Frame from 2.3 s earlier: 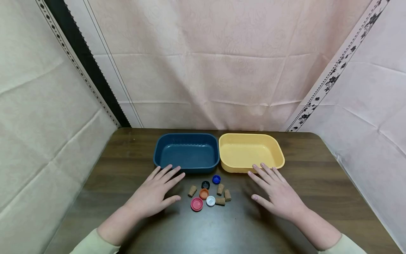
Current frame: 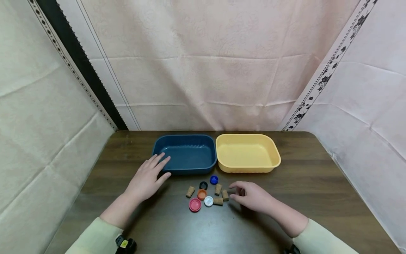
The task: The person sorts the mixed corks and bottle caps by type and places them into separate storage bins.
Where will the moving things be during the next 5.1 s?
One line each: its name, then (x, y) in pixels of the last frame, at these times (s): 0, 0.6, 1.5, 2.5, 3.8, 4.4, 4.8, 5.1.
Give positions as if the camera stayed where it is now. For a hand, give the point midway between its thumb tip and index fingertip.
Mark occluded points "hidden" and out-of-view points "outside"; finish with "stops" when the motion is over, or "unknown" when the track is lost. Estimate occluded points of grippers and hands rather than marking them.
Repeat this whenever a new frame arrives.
brown cork: (225, 195) (225, 194) (226, 192) (224, 171) (191, 150) (194, 149) stops
right hand: (228, 192) (220, 195) (223, 191) (222, 170) (188, 148) (192, 150) (191, 147) (192, 143)

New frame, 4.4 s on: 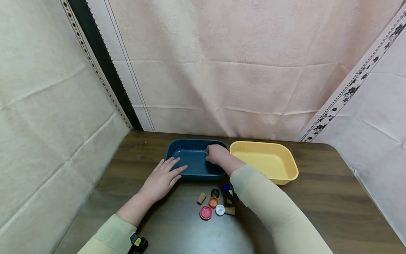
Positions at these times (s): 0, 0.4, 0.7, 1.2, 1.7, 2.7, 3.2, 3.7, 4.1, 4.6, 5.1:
brown cork: (228, 200) (228, 200) (228, 200) (228, 200) (228, 200) (230, 200) (230, 200) (230, 200) (231, 197) (233, 193) (227, 177)
right hand: (205, 155) (204, 151) (206, 148) (213, 147) (228, 176) (228, 198) (227, 199) (228, 200) (229, 197) (230, 192) (224, 178)

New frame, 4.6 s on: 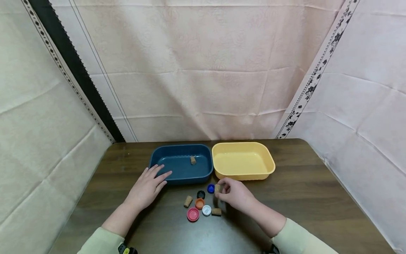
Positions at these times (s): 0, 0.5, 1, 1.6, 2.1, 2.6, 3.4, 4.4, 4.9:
brown cork: (217, 190) (211, 175) (202, 164) (186, 156) (185, 157) (187, 159) stops
right hand: (215, 190) (208, 177) (200, 166) (184, 157) (183, 157) (185, 158) (185, 154) (214, 173) (221, 183)

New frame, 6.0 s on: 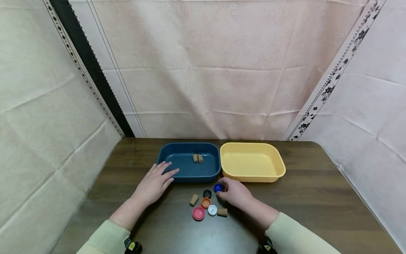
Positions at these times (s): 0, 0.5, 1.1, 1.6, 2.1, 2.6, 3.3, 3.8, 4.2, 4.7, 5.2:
blue bottle cap: (218, 188) (218, 189) (219, 189) (220, 188) (225, 178) (229, 166) (229, 156) (229, 156) (231, 157) stops
right hand: (216, 189) (214, 190) (215, 190) (216, 189) (222, 178) (226, 167) (227, 157) (227, 157) (229, 159) (229, 158) (229, 152)

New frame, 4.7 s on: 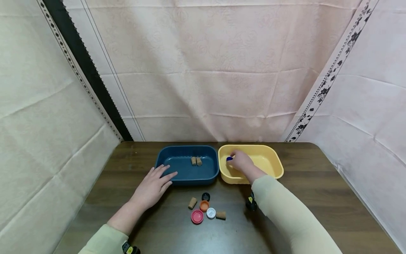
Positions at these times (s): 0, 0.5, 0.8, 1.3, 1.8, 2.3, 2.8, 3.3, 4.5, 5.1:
brown cork: (221, 215) (221, 215) (221, 215) (221, 215) (221, 215) (221, 215) (221, 215) (220, 215) (222, 209) (221, 198)
right hand: (228, 160) (227, 154) (228, 157) (229, 178) (227, 188) (221, 200) (216, 214) (218, 218) (218, 210) (217, 199)

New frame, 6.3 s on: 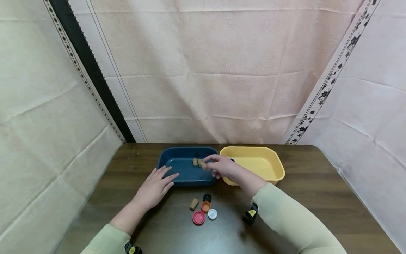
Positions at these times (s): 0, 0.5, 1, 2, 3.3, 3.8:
brown cork: (204, 165) (192, 162) (186, 162) (185, 165) stops
right hand: (202, 164) (190, 162) (185, 162) (184, 161) (188, 161) (202, 181)

